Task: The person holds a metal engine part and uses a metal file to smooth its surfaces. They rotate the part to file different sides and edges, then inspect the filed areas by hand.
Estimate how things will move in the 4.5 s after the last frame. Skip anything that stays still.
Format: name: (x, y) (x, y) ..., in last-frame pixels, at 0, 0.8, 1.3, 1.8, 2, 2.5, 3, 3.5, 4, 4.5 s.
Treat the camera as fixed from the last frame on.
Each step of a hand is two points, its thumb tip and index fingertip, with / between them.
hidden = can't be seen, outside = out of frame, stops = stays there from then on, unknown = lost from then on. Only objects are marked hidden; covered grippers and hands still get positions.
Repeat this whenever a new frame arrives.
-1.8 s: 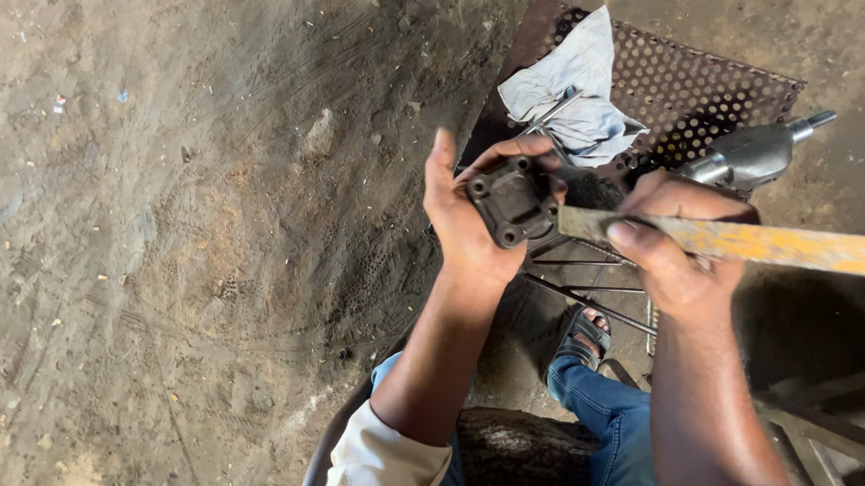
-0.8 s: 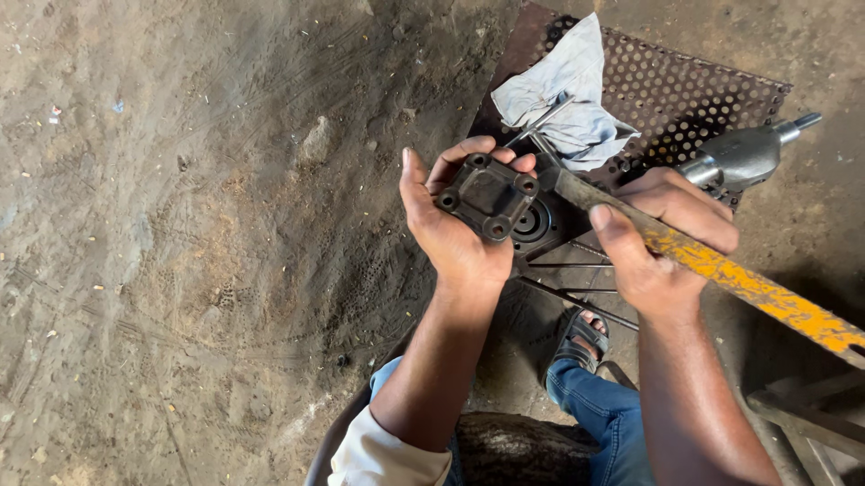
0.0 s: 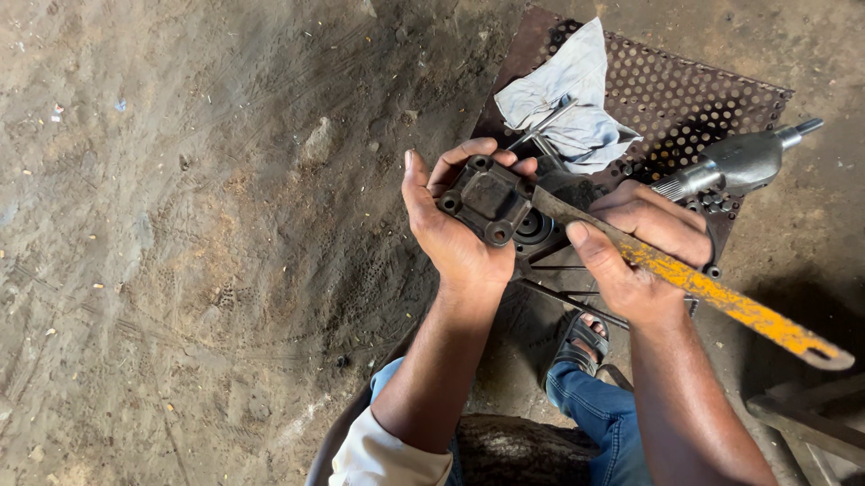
square metal cover with four holes: (488, 200) (487, 202) (489, 201) (485, 198) (480, 201) (490, 204) (504, 219) (496, 218) (495, 219) (514, 226)
yellow hacksaw blade: (692, 281) (687, 316) (704, 270) (673, 276) (668, 265) (727, 245) (696, 274) (677, 274) (653, 235) (671, 224)
left hand: (405, 159)/(487, 147) (400, 164)/(478, 152) (403, 163)/(486, 146) (397, 170)/(473, 145) (392, 171)/(469, 145) (400, 182)/(488, 156) (449, 237)/(517, 167) (434, 227)/(512, 168) (409, 181)/(515, 175) (446, 166)/(552, 179)
right hand: (574, 221)/(596, 229) (573, 236)/(598, 252) (584, 235)/(605, 253) (574, 233)/(589, 253) (569, 224)/(585, 247) (614, 234)/(625, 252) (571, 236)/(588, 259) (554, 245)/(578, 266) (555, 231)/(567, 245) (569, 241)/(588, 223)

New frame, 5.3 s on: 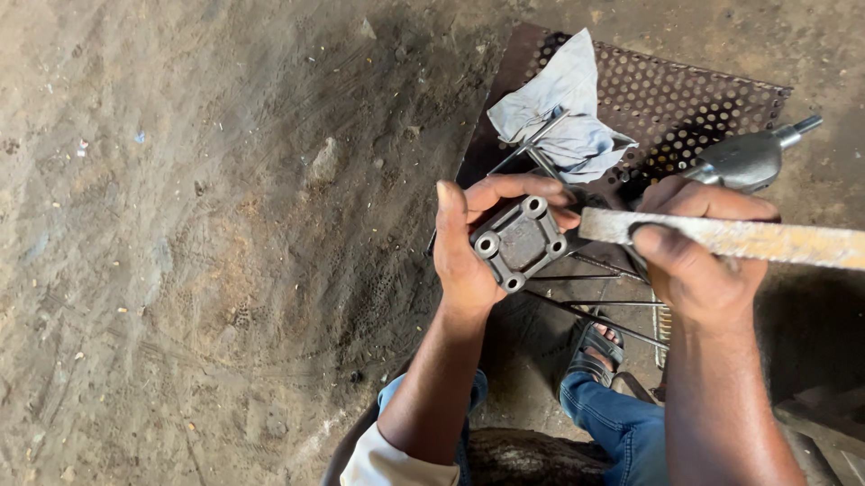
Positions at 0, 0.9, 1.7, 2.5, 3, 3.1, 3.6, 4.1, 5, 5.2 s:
square metal cover with four holes: (519, 243) (509, 243) (507, 237) (496, 232) (494, 235) (497, 238) (496, 235) (497, 244) (507, 237) (521, 245)
yellow hacksaw blade: (750, 239) (691, 269) (694, 267) (697, 295) (693, 290) (687, 300) (692, 286) (744, 268) (692, 295) (683, 301)
left hand: (438, 185)/(546, 199) (431, 179)/(541, 189) (430, 174)/(542, 184) (419, 188)/(515, 176) (427, 231)/(502, 176) (424, 232)/(499, 177) (423, 235)/(499, 173) (425, 245)/(506, 185) (418, 181)/(525, 184) (441, 170)/(550, 187)
right hand: (645, 237)/(659, 252) (562, 262)/(582, 270) (556, 257)/(582, 269) (563, 236)/(587, 254) (560, 249)/(585, 271) (556, 257)/(582, 274) (555, 248)/(587, 262) (624, 221)/(649, 252) (569, 261)/(596, 262) (556, 252)/(573, 245)

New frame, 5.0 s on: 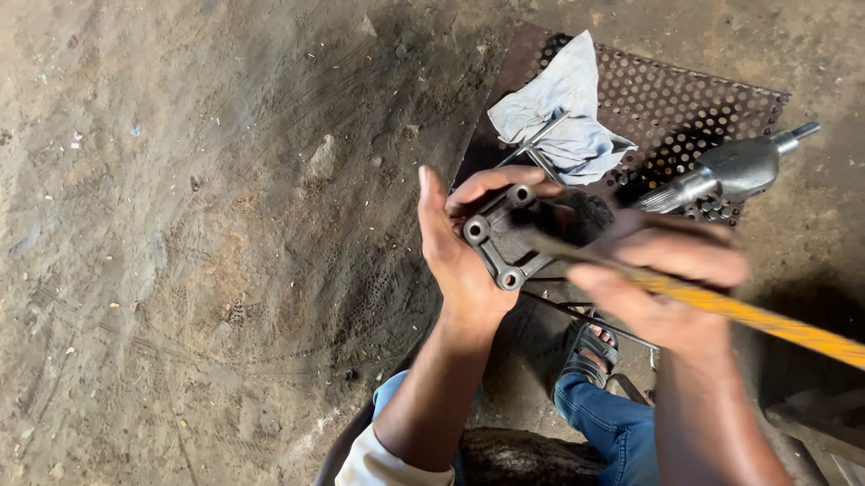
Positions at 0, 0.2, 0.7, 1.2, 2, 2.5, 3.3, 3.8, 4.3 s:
square metal cover with four holes: (511, 236) (525, 245) (517, 240) (430, 197) (485, 226) (583, 188) (505, 239) (505, 246) (532, 244)
yellow hacksaw blade: (703, 300) (691, 304) (728, 223) (787, 160) (613, 126) (606, 119) stops
left hand: (421, 176)/(531, 182) (445, 165)/(556, 186) (476, 163)/(535, 181) (410, 171)/(416, 155) (452, 181)/(486, 181) (586, 257)/(553, 159) (532, 267)/(507, 200) (535, 273)/(506, 217) (554, 273)/(532, 210)
right hand: (576, 262)/(602, 263) (562, 252)/(579, 246) (618, 238)/(639, 235) (688, 184)/(728, 154) (615, 138)/(626, 128) (609, 196)/(617, 201) (627, 203)/(636, 183) (657, 177)/(655, 176) (671, 207)/(673, 200)

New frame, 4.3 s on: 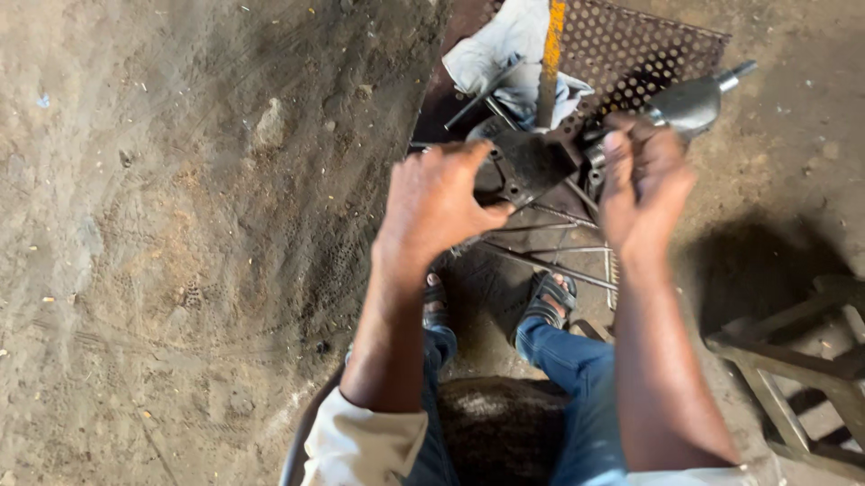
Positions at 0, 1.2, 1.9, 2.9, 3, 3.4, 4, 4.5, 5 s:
small dark bolt: hidden (534, 169) (519, 172) stops
left hand: (509, 206)/(485, 144) (495, 204)/(462, 150) stops
right hand: (616, 135)/(618, 129) (535, 182)/(542, 165) (521, 182)/(528, 166) (526, 185)/(529, 152) (526, 184)/(522, 158) (515, 181)/(527, 165) (517, 182)/(520, 161) (514, 181)/(520, 160) (510, 182)/(529, 175)

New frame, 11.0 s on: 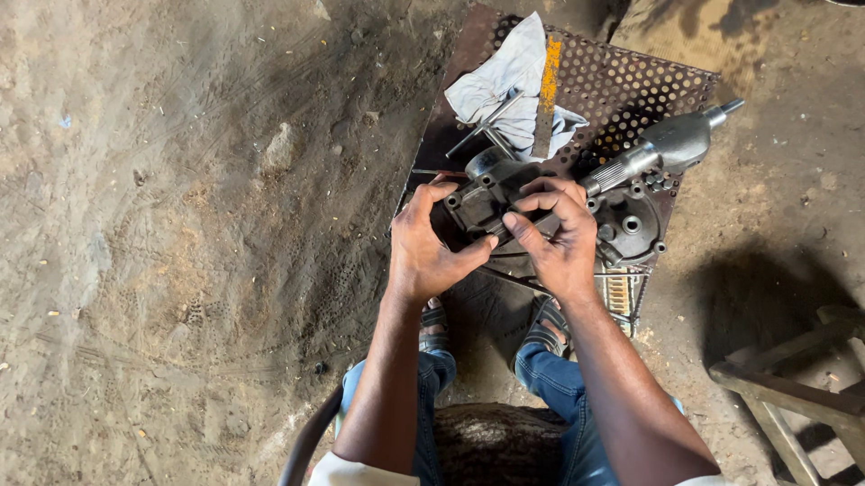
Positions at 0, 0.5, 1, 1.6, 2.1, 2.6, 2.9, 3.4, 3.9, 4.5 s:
square metal cover with four holes: (477, 207) (480, 214) (478, 226) stops
small dark bolt: (511, 209) (510, 228) stops
left hand: (489, 237)/(454, 194) (481, 239)/(449, 197) (437, 216)/(439, 203) (432, 212)/(436, 202) (440, 216)/(443, 207) (461, 214)/(457, 198) (460, 212)/(457, 199) (455, 214)/(453, 201) stops
right hand: (509, 219)/(521, 209) (587, 185)/(593, 175) (593, 163)/(616, 162) (520, 193)/(524, 185) (458, 226)/(455, 212) (492, 253)/(513, 188) (540, 224)/(548, 193) (547, 217)/(551, 194) stops

